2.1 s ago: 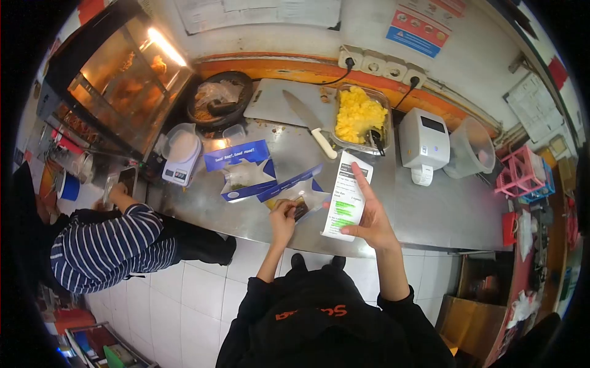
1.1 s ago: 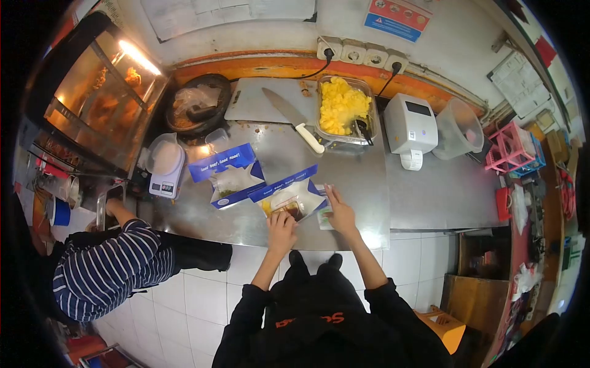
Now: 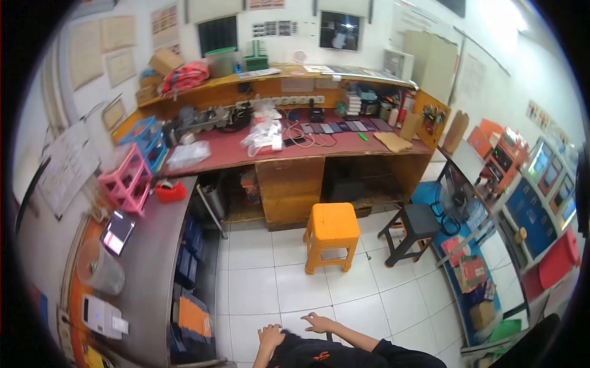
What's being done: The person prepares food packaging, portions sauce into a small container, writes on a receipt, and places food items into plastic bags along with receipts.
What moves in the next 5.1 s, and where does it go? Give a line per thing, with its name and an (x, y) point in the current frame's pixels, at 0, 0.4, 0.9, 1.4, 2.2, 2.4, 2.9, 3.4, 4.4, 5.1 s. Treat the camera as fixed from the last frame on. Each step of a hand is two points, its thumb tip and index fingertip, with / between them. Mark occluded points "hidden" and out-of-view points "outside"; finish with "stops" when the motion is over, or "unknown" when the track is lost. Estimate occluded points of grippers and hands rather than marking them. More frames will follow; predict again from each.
white printed receipt: hidden (337, 78) (337, 78) (337, 78) (337, 78) (337, 78) (337, 78) (337, 78) (340, 80) (349, 64)
left hand: (284, 333)/(279, 325) (287, 288)/(285, 284) (351, 219)/(350, 218) (334, 216)/(333, 216) (304, 157)/(303, 156) (301, 164)/(302, 162) unknown
right hand: (305, 329)/(301, 316) (336, 286)/(336, 280) (368, 284)/(368, 284) (363, 279)/(361, 275) (328, 151)/(329, 148) (329, 151)/(330, 149) unknown

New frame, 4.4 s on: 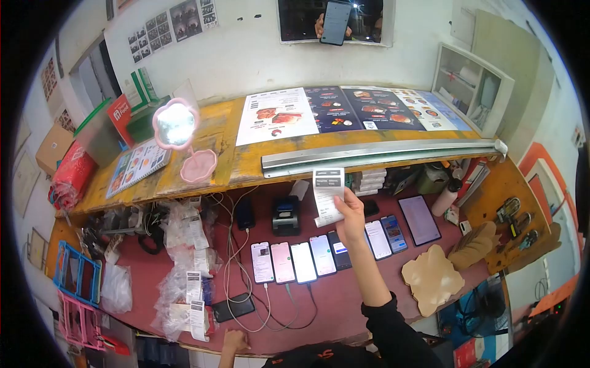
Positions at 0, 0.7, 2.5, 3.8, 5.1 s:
white printed receipt: (328, 195) (365, 108) (349, 32) hidden hidden
left hand: (249, 348)/(244, 341) (252, 347)/(245, 353) (275, 327)/(268, 332) outside/(262, 361) outside
right hand: (335, 195)/(331, 181) (375, 91)/(370, 80) (355, 36)/(357, 34) outside unknown

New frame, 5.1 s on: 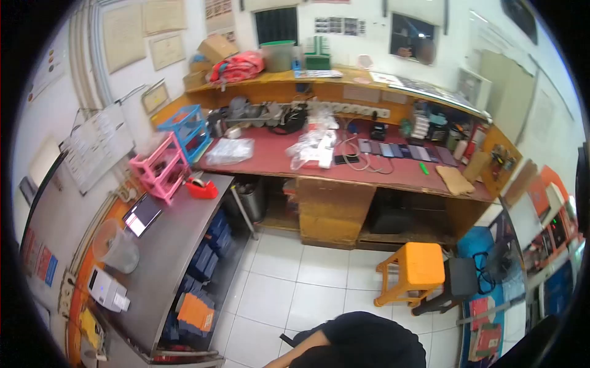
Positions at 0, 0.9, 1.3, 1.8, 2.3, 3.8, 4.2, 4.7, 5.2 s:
left hand: (275, 348)/(266, 345) (308, 300)/(303, 296) (347, 196)/(347, 193) (374, 183)/(375, 174) (368, 185)/(367, 179) outside unknown
right hand: outside (367, 201)/(361, 200) (405, 109)/(402, 108) (387, 172)/(386, 172) (370, 182)/(370, 184) outside outside unknown

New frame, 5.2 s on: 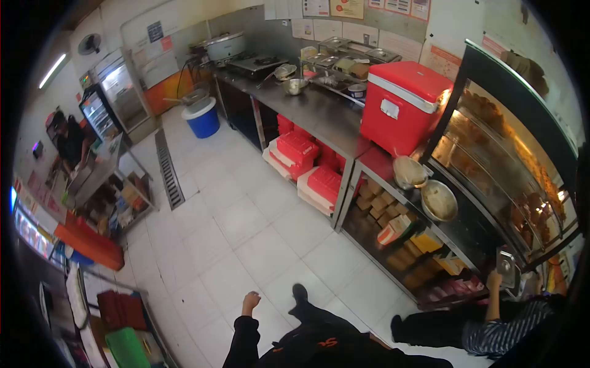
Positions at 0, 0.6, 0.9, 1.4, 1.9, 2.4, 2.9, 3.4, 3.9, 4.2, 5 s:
left hand: (263, 297)/(260, 293) (232, 224)/(234, 225) (243, 178)/(244, 178) (249, 159)/(250, 160) (250, 143)/(249, 145) (247, 139)/(248, 139) (248, 133)/(249, 135) (248, 137)/(249, 139) (244, 141)/(244, 142) (250, 130)/(251, 131) (275, 83)/(277, 85)
right hand: (354, 329)/(355, 328) (290, 142)/(290, 137) (299, 104)/(299, 104) (312, 82)/(315, 80) (321, 86)/(324, 84) (321, 84)/(325, 82) (322, 87)/(323, 86) (322, 83)/(324, 83) (324, 83)/(326, 83) (319, 81)/(320, 79) (275, 86)/(276, 85)

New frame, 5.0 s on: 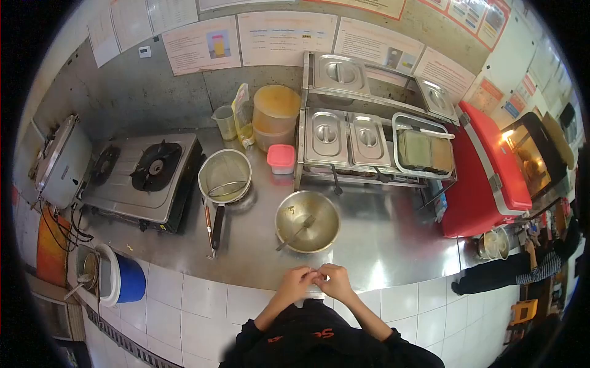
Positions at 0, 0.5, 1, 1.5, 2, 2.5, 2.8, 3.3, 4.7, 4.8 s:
small clear plastic sauce bag: (314, 286) (302, 292) (317, 269) (342, 263) (353, 252) (348, 235) (353, 233) (353, 230) (322, 172) (324, 162)
narrow steel pan lid: (368, 139) (368, 139) (368, 139) (368, 139) (392, 143) (392, 243) (388, 229) stops
black-handled sauce ladle: (381, 176) (381, 176) (381, 176) (381, 176) (381, 176) (381, 176) (381, 176) (381, 176) (382, 163) (380, 160)
left hand: (314, 273)/(313, 269) (300, 287)/(297, 289) (313, 279)/(313, 274) (341, 262)/(340, 254) (349, 259)/(346, 253) (343, 233)/(346, 235) (354, 237)/(352, 235) (349, 238)/(344, 231) (326, 178)/(309, 144) (327, 171)/(311, 135)
right hand: (314, 276)/(318, 274) (304, 287)/(310, 285) (326, 267)/(332, 265) (373, 162)/(375, 162) (389, 140)/(390, 135) (398, 249)/(388, 247) (397, 246)/(396, 238) (366, 231)/(367, 226) (400, 168)/(397, 164) (403, 169)/(400, 165)

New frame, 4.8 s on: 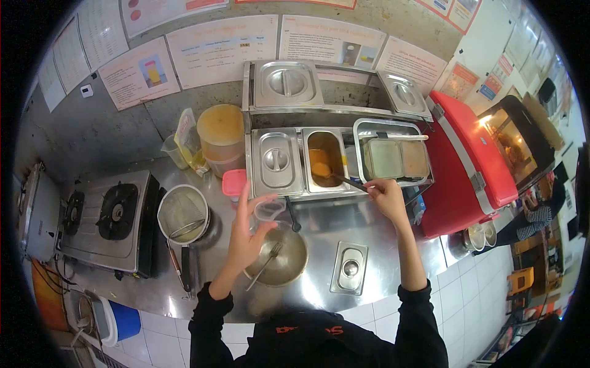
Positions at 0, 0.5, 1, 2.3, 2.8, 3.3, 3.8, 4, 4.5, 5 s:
small clear plastic sauce bag: (269, 210) (304, 147) (325, 132) (325, 121) (313, 146) (299, 224) (306, 302) (316, 310) (330, 354) (306, 345)
narrow steel pan lid: (349, 268) (349, 268) (349, 268) (349, 268) (349, 268) hidden hidden hidden (433, 228) (331, 156)
black-handled sauce ladle: (343, 178) (358, 148) (362, 123) (354, 125) (358, 146) hidden hidden hidden hidden (326, 191)
left hand: (275, 218)/(249, 179) (310, 156)/(294, 122) (333, 139)/(311, 108) (333, 130)/(308, 101) (326, 146)/(305, 115) (299, 226)/(288, 224) (317, 294)/(303, 299) (323, 301)/(312, 307) (325, 344)/(325, 344) (308, 339)/(298, 341)
right hand: (370, 188)/(366, 184) (390, 168)/(385, 162) (398, 147)/(394, 139) (400, 154)/(392, 142) (386, 164)/(382, 155) (349, 257)/(342, 251) (334, 272)/(327, 272) (342, 261)/(329, 260) (417, 210)/(411, 206) (354, 163)/(353, 157)

